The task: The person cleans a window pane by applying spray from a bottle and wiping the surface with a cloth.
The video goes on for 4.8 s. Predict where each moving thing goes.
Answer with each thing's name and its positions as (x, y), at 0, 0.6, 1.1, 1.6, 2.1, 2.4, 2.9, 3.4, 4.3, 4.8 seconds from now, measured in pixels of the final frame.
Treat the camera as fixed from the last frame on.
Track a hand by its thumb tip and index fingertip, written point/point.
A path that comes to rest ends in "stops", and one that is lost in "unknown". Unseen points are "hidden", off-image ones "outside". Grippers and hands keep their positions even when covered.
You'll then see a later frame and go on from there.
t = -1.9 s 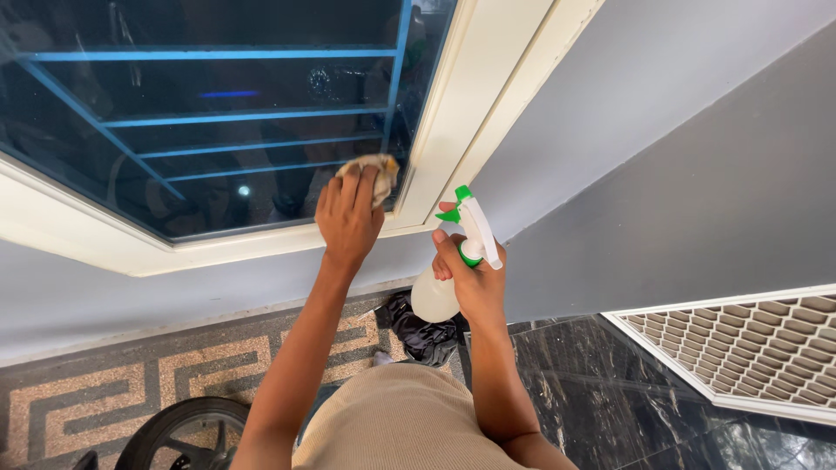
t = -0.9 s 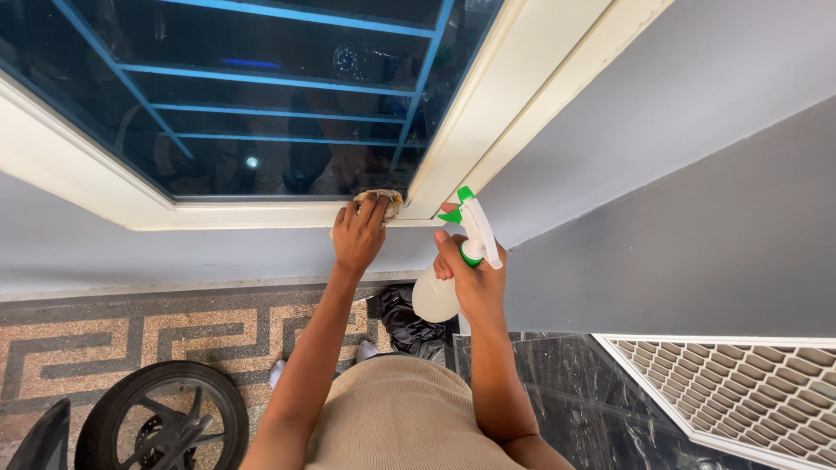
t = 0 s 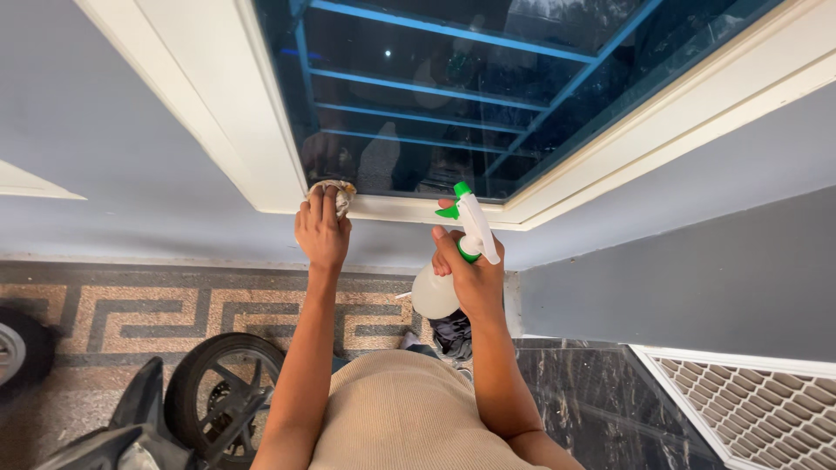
white and yellow striped cloth: (334, 196) (332, 145) (296, 112) (303, 170) (358, 166) (408, 92) (513, 76) (403, 11) outside (440, 17)
white and green spray bottle: (456, 255) (408, 251) (424, 232) (456, 233) (510, 243) (533, 247) (556, 248) (549, 238) (534, 230) (514, 220)
left hand: (338, 216)/(331, 187) (334, 164)/(325, 131) (302, 126)/(278, 81) (313, 172)/(288, 140) (368, 170)/(346, 136) (405, 112)/(394, 66) (496, 107)/(509, 60) (407, 46)/outside outside (443, 48)/outside
right hand: (436, 231)/(440, 204) (392, 225)/(403, 199) (403, 208)/(412, 175) (440, 207)/(439, 191) (500, 212)/(498, 194) (520, 220)/(522, 196) (542, 221)/(544, 197) (535, 212)/(536, 186) (516, 205)/(517, 178) (494, 196)/(494, 169)

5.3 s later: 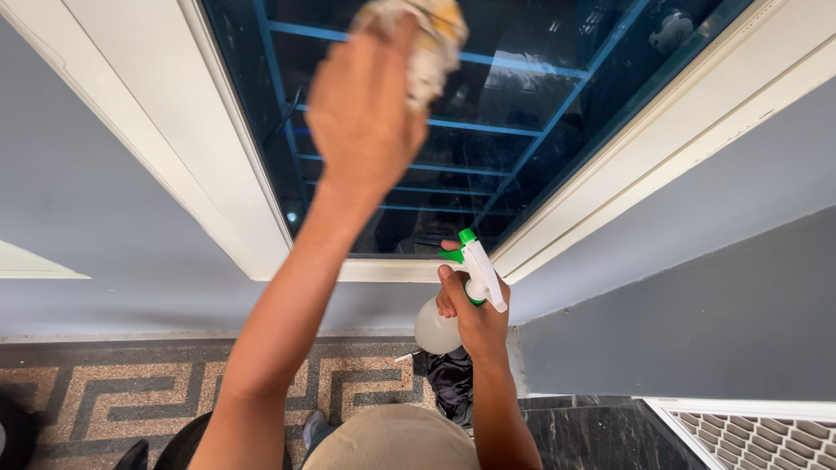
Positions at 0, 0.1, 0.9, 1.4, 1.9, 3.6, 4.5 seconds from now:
white and yellow striped cloth: (421, 42) (353, 36) outside (650, 55) (639, 54) (789, 52) (422, 8)
white and green spray bottle: (462, 292) (464, 290) (481, 285) (555, 303) (588, 331) (604, 342) (526, 324)
left hand: (404, 88)/(398, 14) (348, 68)/outside (430, 35)/outside (633, 60)/(668, 20) (610, 75)/(649, 27) (751, 46)/(787, 11) outside
right hand: (442, 269)/(444, 243) (444, 267)/(446, 241) (465, 259)/(467, 235) (542, 274)/(542, 253) (570, 304)/(569, 280) (587, 314)/(583, 291) (506, 299)/(503, 275)

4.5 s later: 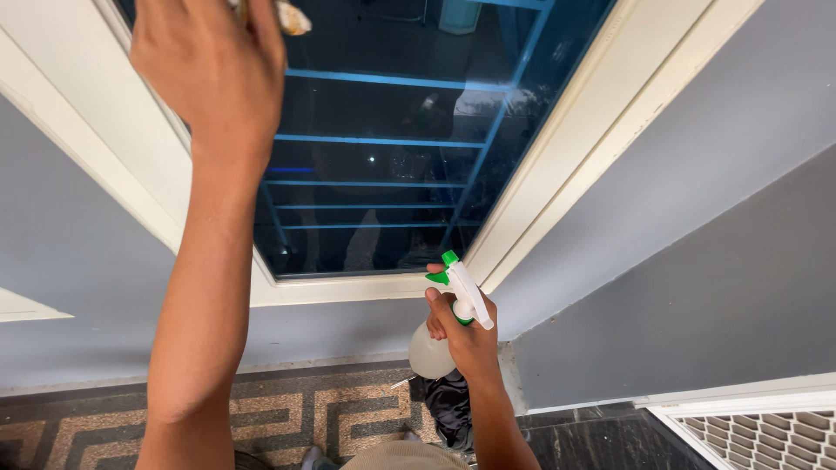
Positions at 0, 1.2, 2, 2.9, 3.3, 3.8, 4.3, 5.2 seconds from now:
white and yellow striped cloth: (277, 16) (436, 95) (574, 152) (317, 175) (397, 130) (458, 187) (509, 181) (215, 208)
white and green spray bottle: (452, 315) (463, 318) (576, 337) (481, 319) (484, 320) (522, 332) (537, 338) (401, 326)
left hand: outside (438, 116)/(440, 63) (558, 169)/(590, 132) (329, 179)/(299, 159) (405, 153)/(386, 120) (460, 201)/(458, 173) (504, 204)/(517, 166) (226, 214)/(191, 200)
right hand: (430, 292)/(428, 269) (446, 293)/(450, 269) (557, 311)/(554, 288) (460, 299)/(458, 274) (463, 298)/(463, 273) (503, 309)/(501, 285) (519, 314)/(517, 289) (380, 304)/(382, 278)

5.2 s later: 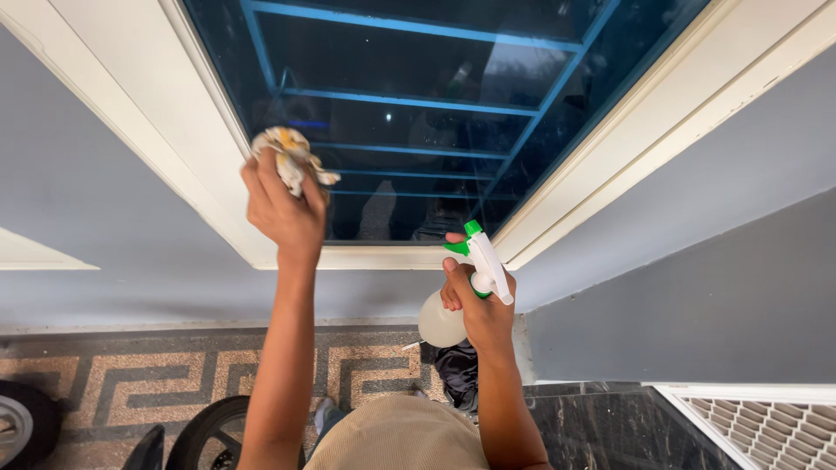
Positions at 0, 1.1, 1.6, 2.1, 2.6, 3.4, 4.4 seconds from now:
white and yellow striped cloth: (290, 158) (591, 177) (545, 190) (378, 135) (304, 35) (306, 201) (384, 255)
white and green spray bottle: (466, 285) (619, 317) (633, 316) (533, 298) (456, 286) (414, 298) (404, 320)
left hand: (298, 165)/(271, 147) (578, 189)/(602, 163) (540, 203)/(548, 177) (382, 153)/(363, 124) (298, 51)/outside (306, 198)/(290, 178) (353, 294)/(353, 248)
right hand: (448, 262)/(449, 237) (608, 289)/(610, 267) (620, 291)/(618, 268) (515, 275)/(514, 251) (437, 264)/(440, 237) (398, 276)/(399, 244) (393, 298)/(398, 257)

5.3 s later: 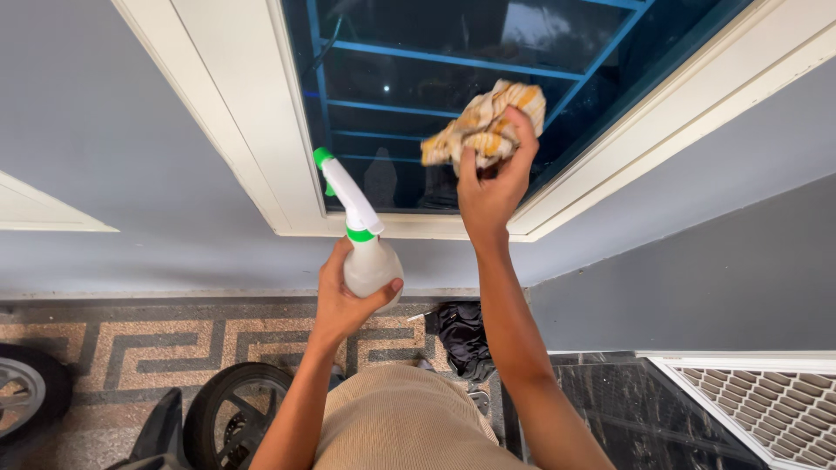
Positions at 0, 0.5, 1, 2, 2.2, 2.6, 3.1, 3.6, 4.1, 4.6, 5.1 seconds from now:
white and yellow striped cloth: (489, 125) (473, 64) (380, 15) (399, 95) (487, 61) (468, 114) (600, 74) (595, 89) (500, 79) (426, 95) (340, 112)
white and green spray bottle: (361, 228) (302, 225) (254, 208) (285, 226) (306, 233) (362, 240) (403, 250) (400, 251) (350, 237) (289, 223) (240, 213)
left hand: (400, 283)/(375, 238) (323, 243)/(316, 228) (273, 224)/(276, 212) (310, 233)/(310, 234) (333, 235)/(329, 234) (392, 241)/(383, 246) (431, 248)/(418, 259) (429, 248)/(415, 260) (380, 228)/(368, 241) (317, 212)/(312, 226) (264, 201)/(264, 214)
right hand: (466, 149)/(506, 113) (449, 86)/(496, 45) (338, 45)/(390, 1) (384, 100)/(388, 78) (468, 64)/(488, 41) (450, 115)/(462, 93) (572, 87)/(619, 66) (571, 111)/(610, 83) (482, 103)/(506, 69) (413, 114)/(419, 82) (340, 123)/(326, 93)

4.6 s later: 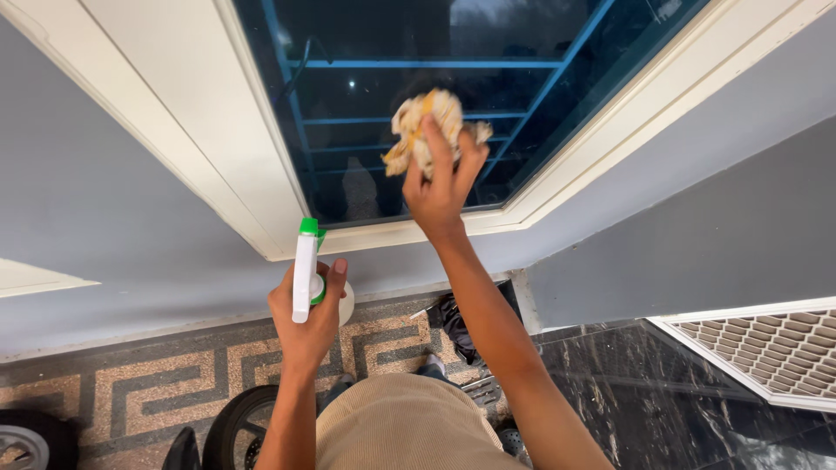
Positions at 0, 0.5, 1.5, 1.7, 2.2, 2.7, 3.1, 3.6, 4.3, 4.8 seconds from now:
white and yellow striped cloth: (431, 131) (345, 158) (524, 111) (525, 150) (576, 128) (515, 175) (456, 168) (396, 139) (415, 169) (539, 119)
white and green spray bottle: (316, 279) (264, 279) (342, 278) (380, 277) (435, 276) (415, 281) (368, 275) (320, 268) (328, 270) (374, 269)
left hand: (342, 264)/(337, 277) (286, 262)/(286, 273) (367, 264)/(352, 227) (403, 264)/(390, 227) (454, 266)/(443, 233) (434, 268)/(418, 236) (387, 262)/(372, 231) (341, 256)/(328, 224) (348, 257)/(336, 228) (392, 261)/(380, 227)
right hand: (418, 148)/(425, 122) (345, 168)/(331, 145) (504, 132)/(527, 104) (511, 160)/(532, 137) (557, 148)/(585, 120) (500, 181)/(518, 163) (445, 177)/(458, 157) (380, 151)/(391, 129) (407, 178)/(406, 159) (527, 131)/(552, 108)

